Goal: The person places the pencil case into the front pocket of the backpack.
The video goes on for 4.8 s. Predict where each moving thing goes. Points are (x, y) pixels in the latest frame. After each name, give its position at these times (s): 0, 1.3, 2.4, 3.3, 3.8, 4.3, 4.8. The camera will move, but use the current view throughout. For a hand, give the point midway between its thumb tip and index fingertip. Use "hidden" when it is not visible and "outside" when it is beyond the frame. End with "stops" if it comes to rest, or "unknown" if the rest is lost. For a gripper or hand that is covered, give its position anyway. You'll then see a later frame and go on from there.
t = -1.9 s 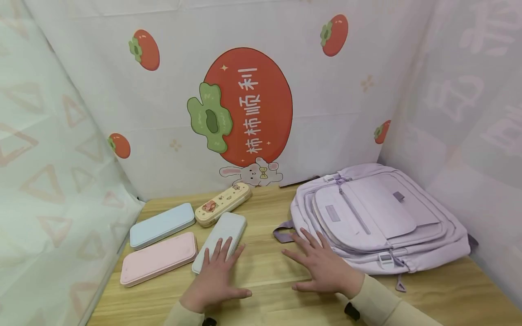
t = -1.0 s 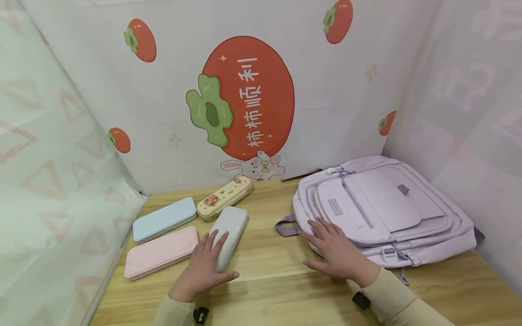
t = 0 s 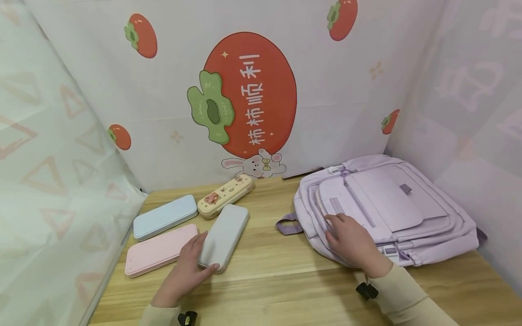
left hand: (212, 250) (174, 251) (134, 256) (130, 257) (133, 257) (132, 259) (130, 262)
right hand: (328, 226) (338, 228) (339, 227) (340, 224) (340, 225) (340, 226) (340, 231)

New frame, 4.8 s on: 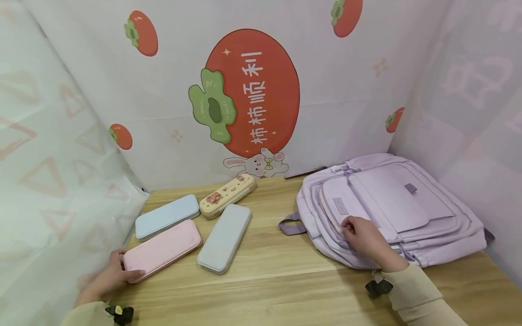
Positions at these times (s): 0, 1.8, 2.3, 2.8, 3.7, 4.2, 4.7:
pink pencil case: (163, 249) (158, 251) (162, 244) (166, 237) (191, 227) (207, 221) (218, 219)
left hand: (132, 262) (122, 260) unknown
right hand: (344, 231) (350, 226) (352, 223) (355, 221) (357, 217) (360, 216) (362, 215)

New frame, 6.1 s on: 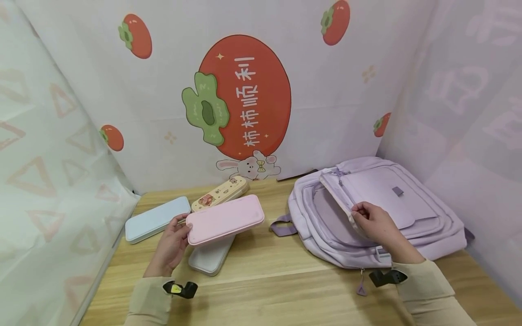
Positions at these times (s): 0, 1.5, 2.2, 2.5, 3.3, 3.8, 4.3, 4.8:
pink pencil case: (225, 219) (235, 219) (241, 218) (243, 218) (258, 216) (265, 214) (276, 212) (288, 211)
left hand: (190, 220) (199, 218) (204, 217) (206, 217) (223, 214) (229, 212) (241, 209) (254, 208)
right hand: (354, 214) (362, 208) (373, 204) (378, 204) (386, 204) (390, 202) (394, 201) (397, 201)

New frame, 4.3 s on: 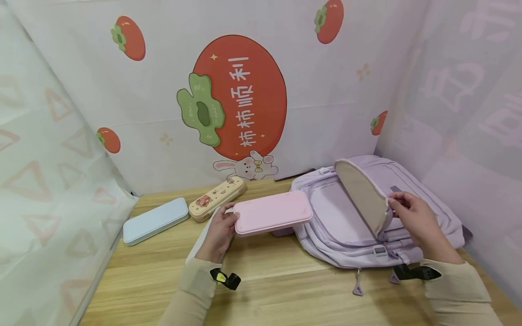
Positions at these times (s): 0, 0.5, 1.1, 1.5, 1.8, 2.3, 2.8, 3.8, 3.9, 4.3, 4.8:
pink pencil case: (272, 212) (284, 211) (298, 212) (310, 214) (315, 217) (321, 219) (328, 221) (333, 221) (333, 221) (329, 225) (336, 224)
left hand: (238, 210) (251, 208) (265, 208) (276, 209) (282, 212) (290, 215) (297, 217) (303, 217) (302, 217) (298, 218) (308, 218)
right hand: (391, 200) (393, 200) (392, 201) (392, 201) (394, 201) (395, 200) (394, 200) (372, 203) (369, 203) (367, 202) (371, 202)

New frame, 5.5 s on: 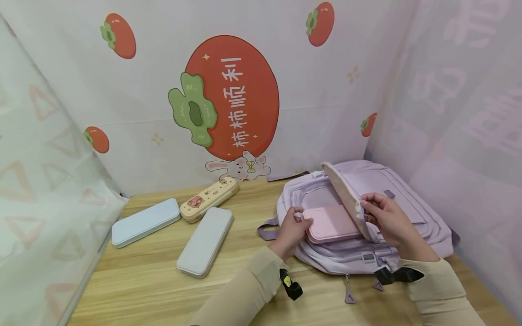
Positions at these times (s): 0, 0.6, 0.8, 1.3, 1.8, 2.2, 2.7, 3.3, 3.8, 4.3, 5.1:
left hand: (311, 216) (318, 218) (318, 219) (321, 221) (320, 224) (318, 225) (310, 224) (295, 223) (277, 223) (256, 219) (234, 217)
right hand: (363, 202) (365, 202) (370, 202) (371, 202) stops

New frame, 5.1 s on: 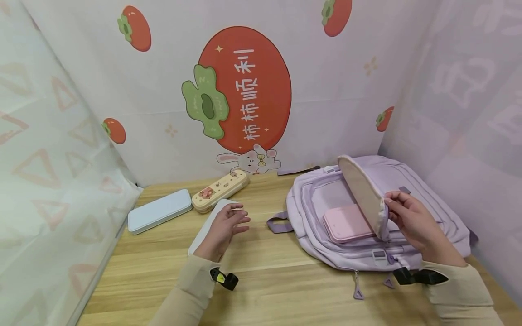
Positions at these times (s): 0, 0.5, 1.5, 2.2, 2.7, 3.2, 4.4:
light gray pencil case: (207, 228) (207, 228) (207, 228) (207, 228) (218, 228) (218, 228) (213, 225)
left hand: (244, 210) (222, 212) (185, 223) (189, 236) (198, 240) (203, 245) (191, 240)

